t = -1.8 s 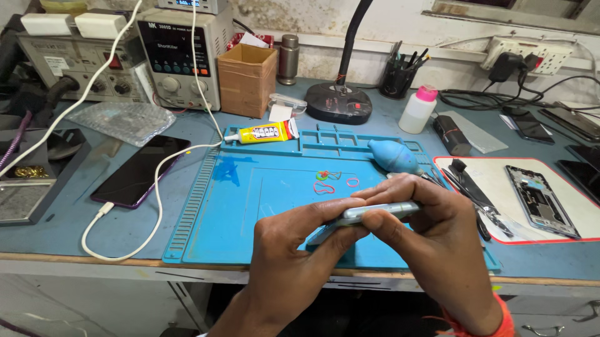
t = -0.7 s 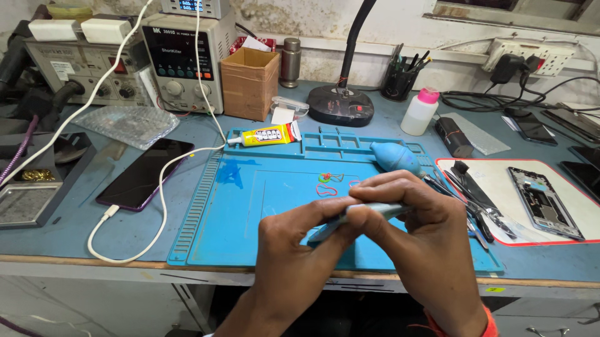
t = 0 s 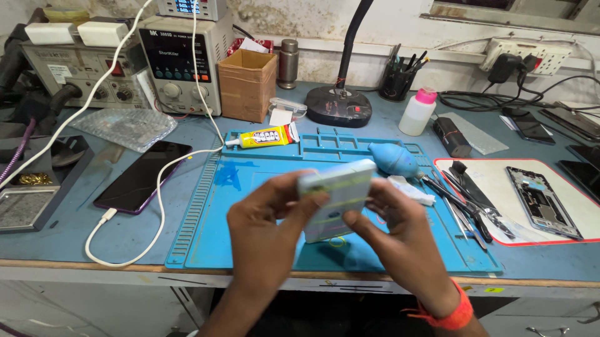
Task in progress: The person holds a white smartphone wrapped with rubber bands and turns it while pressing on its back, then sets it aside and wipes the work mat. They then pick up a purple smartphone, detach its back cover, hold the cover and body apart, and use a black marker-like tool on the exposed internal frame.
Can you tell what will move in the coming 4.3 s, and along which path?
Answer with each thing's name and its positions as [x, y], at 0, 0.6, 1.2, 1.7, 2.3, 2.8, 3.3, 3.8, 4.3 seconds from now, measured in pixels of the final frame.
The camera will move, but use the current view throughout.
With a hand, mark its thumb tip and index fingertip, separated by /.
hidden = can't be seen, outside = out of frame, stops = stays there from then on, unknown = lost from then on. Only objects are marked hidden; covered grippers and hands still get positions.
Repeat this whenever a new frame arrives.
white smartphone wrapped with rubber bands: [336, 199] [334, 176] [324, 174] [322, 174] [302, 159] [304, 161] [306, 161] [306, 163] [319, 165]
left hand: [321, 198]/[313, 177] [325, 209]/[321, 180] [311, 191]/[307, 172] [313, 194]/[302, 170] [322, 195]/[290, 150] [326, 199]/[295, 156] [326, 200]/[294, 149] [326, 204]/[287, 147] [334, 211]/[294, 150]
right hand: [344, 219]/[345, 187] [358, 195]/[347, 183] [340, 223]/[352, 173] [350, 213]/[364, 166] [354, 201]/[350, 183] [364, 193]/[357, 177] [371, 196]/[378, 166] [385, 192]/[378, 175] [403, 182]/[383, 187]

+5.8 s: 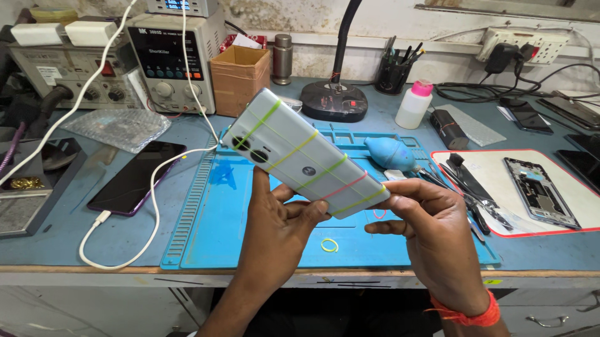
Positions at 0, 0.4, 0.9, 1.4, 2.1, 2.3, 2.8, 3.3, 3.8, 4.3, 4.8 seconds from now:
right hand: [396, 196]/[380, 188] [397, 193]/[379, 189] [395, 190]/[377, 189] [396, 193]/[377, 187] [391, 194]/[371, 187] [391, 195]/[369, 185] [390, 196]/[367, 186] [386, 199]/[364, 189] [391, 186]/[363, 191] [393, 192]/[364, 185] [391, 195]/[360, 191]

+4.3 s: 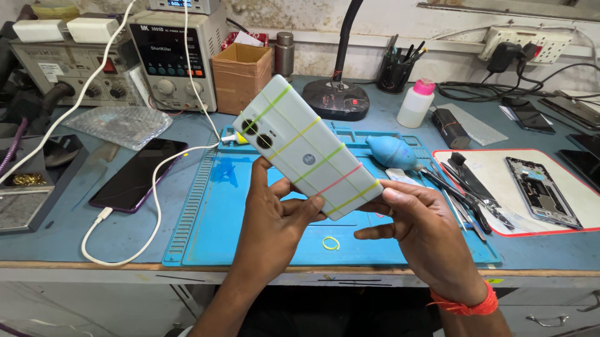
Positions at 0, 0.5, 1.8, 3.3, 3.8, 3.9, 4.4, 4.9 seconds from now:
white smartphone wrapped with rubber bands: [307, 152] [310, 152] [311, 151] [311, 149] [327, 162] [326, 162] [332, 166] [330, 166]
left hand: [321, 196]/[285, 152] [323, 198]/[289, 154] [321, 198]/[288, 154] [322, 199]/[286, 152] [326, 207]/[304, 153] [319, 207]/[298, 150] [326, 210]/[310, 152] [325, 210]/[307, 152]
right hand: [394, 191]/[365, 183] [392, 194]/[361, 190] [389, 192]/[359, 188] [390, 190]/[361, 184] [379, 190]/[358, 196] [381, 201]/[357, 195] [391, 174]/[370, 196] [381, 203]/[375, 220]

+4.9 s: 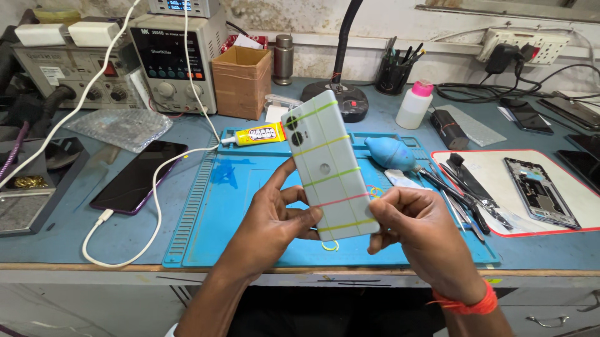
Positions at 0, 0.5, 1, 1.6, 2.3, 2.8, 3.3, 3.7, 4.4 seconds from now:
white smartphone wrapped with rubber bands: [329, 168] [335, 165] [350, 179] [356, 183] [353, 187] [352, 187] [351, 188] [353, 187] [358, 188]
left hand: [324, 210]/[306, 153] [337, 212]/[321, 161] [364, 238]/[353, 176] [358, 226]/[326, 156] [347, 220]/[325, 164] [346, 215]/[325, 158] [342, 217]/[322, 164] [333, 214]/[322, 166] [336, 208]/[327, 169]
right hand: [380, 204]/[374, 221] [340, 212]/[358, 158] [381, 189]/[343, 186] [392, 175]/[334, 176] [389, 175]/[329, 186] [387, 175]/[325, 188] [387, 174]/[327, 182] [392, 174]/[328, 181] [399, 175]/[339, 178]

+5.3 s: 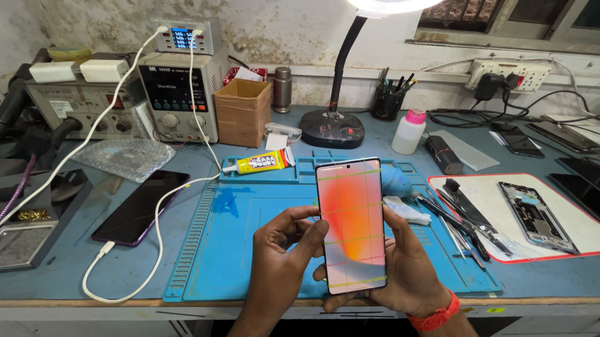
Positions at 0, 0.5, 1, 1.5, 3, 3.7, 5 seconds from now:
white smartphone wrapped with rubber bands: [352, 226] [354, 226] [343, 209] [327, 220] [339, 220] [335, 221] [353, 214]
left hand: [326, 226]/[326, 216] [325, 227]/[324, 203] [345, 236]/[327, 184] [336, 231]/[316, 177] [316, 216]/[313, 186] [336, 237]/[311, 179] [333, 239]/[323, 195]
right hand: [391, 208]/[331, 218] [394, 211]/[331, 216] [357, 228]/[345, 201] [330, 258]/[331, 201] [383, 217]/[329, 212] [357, 248]/[337, 213] [354, 252]/[346, 205]

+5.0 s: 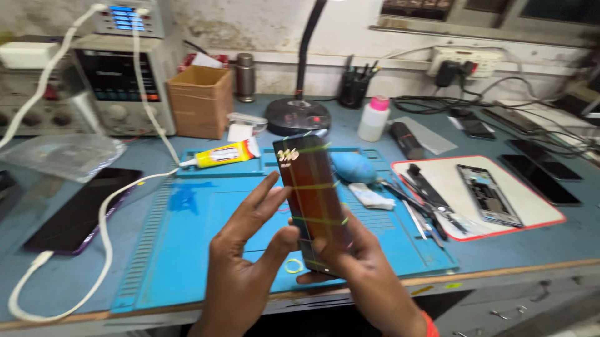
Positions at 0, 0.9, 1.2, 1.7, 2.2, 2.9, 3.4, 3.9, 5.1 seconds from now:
white smartphone wrapped with rubber bands: [316, 204] [555, 182] [534, 195] [519, 192] [519, 192] [519, 192] [519, 192] hidden hidden
yellow-green rubber band: [293, 266] [293, 266] [294, 267] [300, 215] hidden hidden hidden hidden hidden
tangle of green and red rubber bands: hidden [287, 193] [287, 193] [290, 196] [293, 198] [298, 187] [277, 168] [214, 102] hidden
small pink rubber band: [341, 224] [341, 224] [341, 224] [341, 224] [341, 224] [341, 224] [320, 215] [298, 197] hidden
left hand: [299, 231]/[288, 187] [288, 268]/[285, 237] [291, 275]/[288, 266] [294, 213]/[289, 211] [297, 217]/[301, 198] [290, 189]/[295, 184] [271, 168]/[275, 161] [214, 97]/[218, 92] [207, 73]/[209, 59]
right hand: [321, 242]/[314, 195] [570, 181]/[565, 176] [535, 189]/[538, 181] [378, 244]/[367, 196] [331, 205]/[328, 200] [331, 201]/[327, 197] [333, 221]/[327, 211] [316, 199]/[316, 195] [205, 59]/[193, 42]

